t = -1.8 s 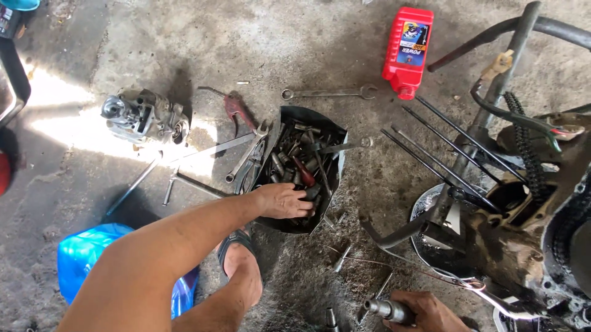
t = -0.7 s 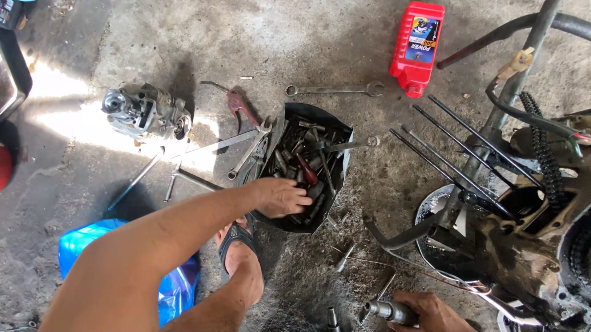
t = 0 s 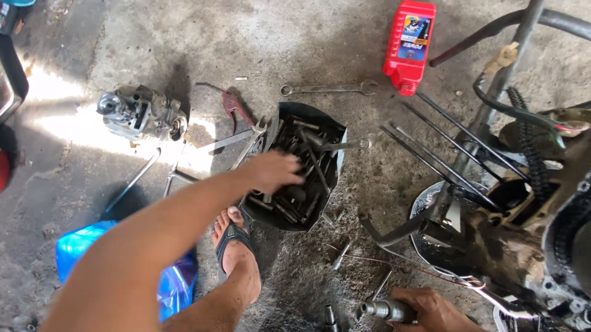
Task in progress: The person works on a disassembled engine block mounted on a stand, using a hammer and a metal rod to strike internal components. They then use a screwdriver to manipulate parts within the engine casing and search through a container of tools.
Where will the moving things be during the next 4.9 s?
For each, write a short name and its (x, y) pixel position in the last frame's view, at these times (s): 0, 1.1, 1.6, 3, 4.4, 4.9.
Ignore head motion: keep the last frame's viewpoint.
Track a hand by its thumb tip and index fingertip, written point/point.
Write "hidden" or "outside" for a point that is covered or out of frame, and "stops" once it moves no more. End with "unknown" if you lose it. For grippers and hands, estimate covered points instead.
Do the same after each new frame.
left hand: (274, 185)/(294, 181) (274, 227)/(284, 222) (304, 167)/(319, 138) (300, 171)/(292, 159) (312, 209)/(324, 184) (284, 212)/(309, 185)
right hand: (394, 324)/(394, 307) (396, 319)/(396, 306) (394, 306)/(394, 307) (401, 293)/(391, 298) unknown

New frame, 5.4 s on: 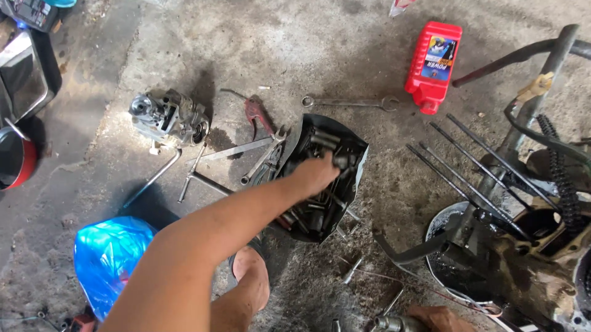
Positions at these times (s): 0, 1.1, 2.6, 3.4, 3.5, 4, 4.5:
left hand: (322, 177)/(325, 172) (291, 212)/(303, 214) (265, 204)/(269, 200) (272, 194)/(284, 194) (283, 209)/(290, 209) (283, 212)/(280, 206) (290, 209)/(300, 192)

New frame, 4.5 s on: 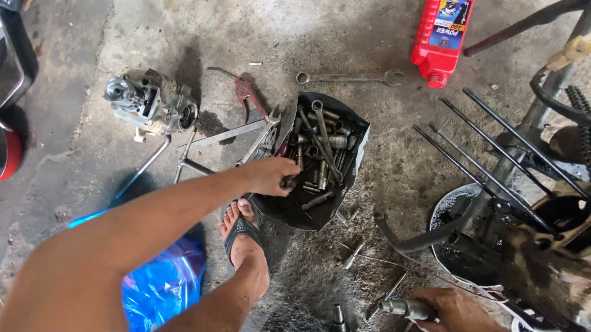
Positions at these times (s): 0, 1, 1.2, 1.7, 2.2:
steel combination wrench: (325, 137) (325, 137) (325, 137) (325, 137) (313, 143)
left hand: (287, 194)/(297, 177) (284, 183)/(293, 170) (286, 190)/(290, 184) (313, 189)/(314, 185) (284, 185)/(292, 182)

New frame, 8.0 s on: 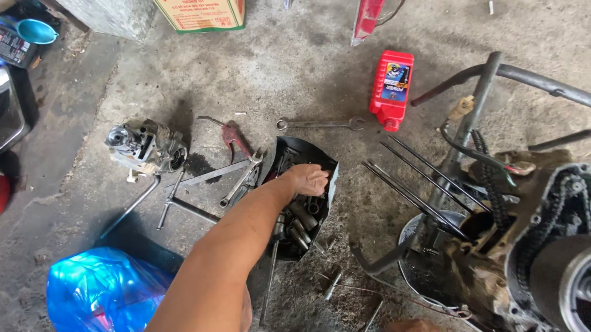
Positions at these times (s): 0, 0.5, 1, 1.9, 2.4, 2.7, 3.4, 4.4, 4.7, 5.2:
small metal driver bit: hidden hidden (335, 202) (383, 312) outside outside hidden hidden hidden outside
left hand: (305, 181)/(301, 180) (315, 182)/(315, 180) (327, 212)/(342, 205) (384, 327)/(395, 318) outside outside outside outside outside outside

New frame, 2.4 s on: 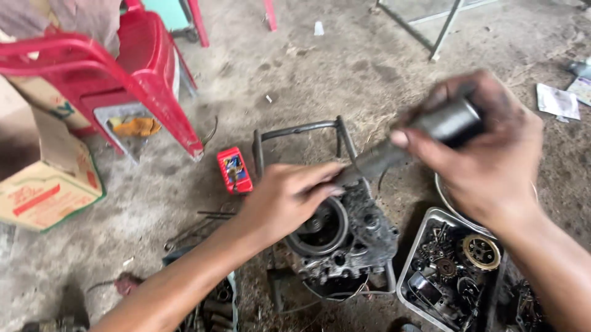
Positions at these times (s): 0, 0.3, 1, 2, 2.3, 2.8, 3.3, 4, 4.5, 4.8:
heavy cylindrical metal driver: (420, 136) (404, 133) (377, 145) (373, 143) (349, 158) (449, 104) (374, 189) (381, 185) (385, 186) (388, 177)
small metal driver bit: (340, 179) (357, 172) hidden hidden hidden (352, 187) (343, 184) (346, 187) (349, 186) (352, 186)
left hand: (334, 194)/(341, 170) (367, 182)/(365, 164) (359, 189)/(354, 176) (359, 194)/(355, 177) (357, 190)/(354, 169) (354, 199)/(354, 187) (353, 202)/(351, 188) (354, 202)/(348, 188) (354, 198)/(348, 189) (355, 198)/(352, 189)
right hand: (399, 146)/(418, 123) (394, 120)/(405, 94) (357, 144)/(372, 110) (369, 121)/(361, 145) (341, 145)/(341, 157) (416, 117)/(425, 98) (382, 207)/(369, 161) (382, 207)/(372, 167) (383, 206)/(378, 164) (385, 197)/(385, 155)

